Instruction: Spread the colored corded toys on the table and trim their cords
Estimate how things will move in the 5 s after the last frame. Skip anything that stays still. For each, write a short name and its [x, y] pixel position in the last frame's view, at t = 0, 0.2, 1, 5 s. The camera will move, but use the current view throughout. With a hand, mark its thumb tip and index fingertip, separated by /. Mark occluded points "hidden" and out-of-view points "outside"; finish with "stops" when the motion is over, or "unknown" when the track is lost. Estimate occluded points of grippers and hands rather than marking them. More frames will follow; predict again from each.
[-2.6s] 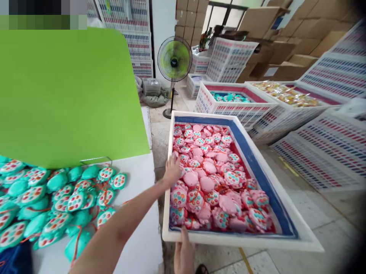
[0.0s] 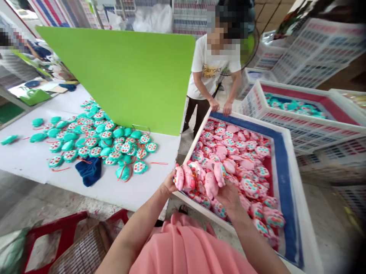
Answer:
bunch of pink corded toys: [199, 177] [177, 173] [112, 159] [88, 133]
left hand: [177, 167]/[184, 174] [147, 165]/[161, 170] [78, 152]/[87, 152] [169, 156]/[169, 161]
right hand: [222, 176]/[220, 185] [189, 168]/[189, 175] [99, 152]/[100, 153] unknown

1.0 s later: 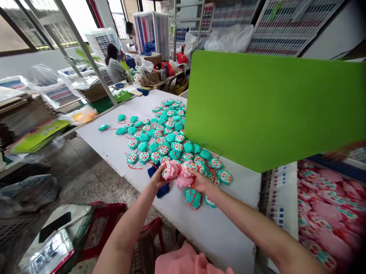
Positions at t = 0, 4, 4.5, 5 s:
bunch of pink corded toys: [178, 172] [165, 140] stops
left hand: [166, 163]/[170, 163] [285, 213]/[279, 218] unknown

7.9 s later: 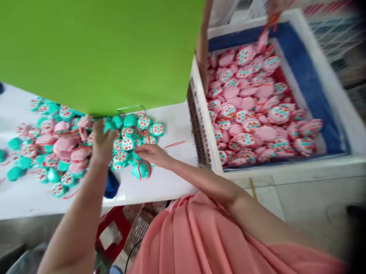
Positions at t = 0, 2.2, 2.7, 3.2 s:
bunch of pink corded toys: hidden [264, 152] [157, 157] hidden
left hand: [135, 128]/[120, 119] [258, 143]/[253, 137] [146, 152]/[147, 159] unknown
right hand: [137, 151]/[134, 151] [285, 152]/[261, 144] unknown

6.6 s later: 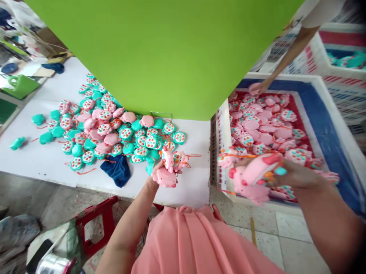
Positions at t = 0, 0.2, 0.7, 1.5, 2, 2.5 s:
bunch of pink corded toys: [168, 167] [154, 166] hidden hidden hidden hidden
bunch of pink corded toys: [253, 175] [202, 162] [117, 117] hidden hidden hidden
bunch of pink corded toys: hidden hidden hidden hidden [276, 171] [277, 179]
left hand: [165, 158]/[171, 168] [150, 155]/[157, 163] unknown
right hand: [261, 184]/[255, 173] [208, 169]/[203, 164] [122, 122]/[119, 119] [274, 194]/[272, 174] [275, 192]/[271, 176] [288, 197]/[281, 189]

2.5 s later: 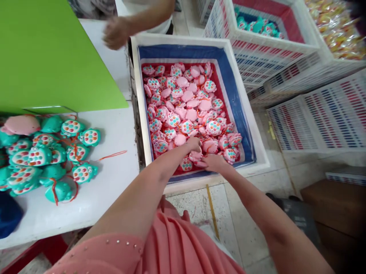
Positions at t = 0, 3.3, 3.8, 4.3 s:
bunch of pink corded toys: [199, 154] [143, 157] outside hidden
left hand: [208, 143]/[206, 142] [119, 159]/[134, 154] unknown
right hand: [207, 167]/[204, 161] [172, 159]/[172, 164] outside [182, 140]/[189, 130]

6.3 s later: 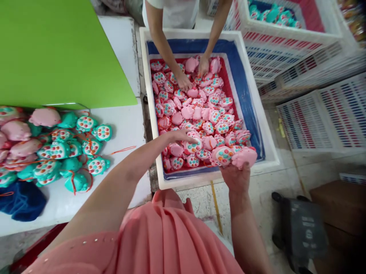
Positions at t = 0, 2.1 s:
left hand: [197, 144]/[194, 135] [187, 152]/[185, 144]
right hand: [246, 160]/[235, 152] [202, 149]/[210, 136]

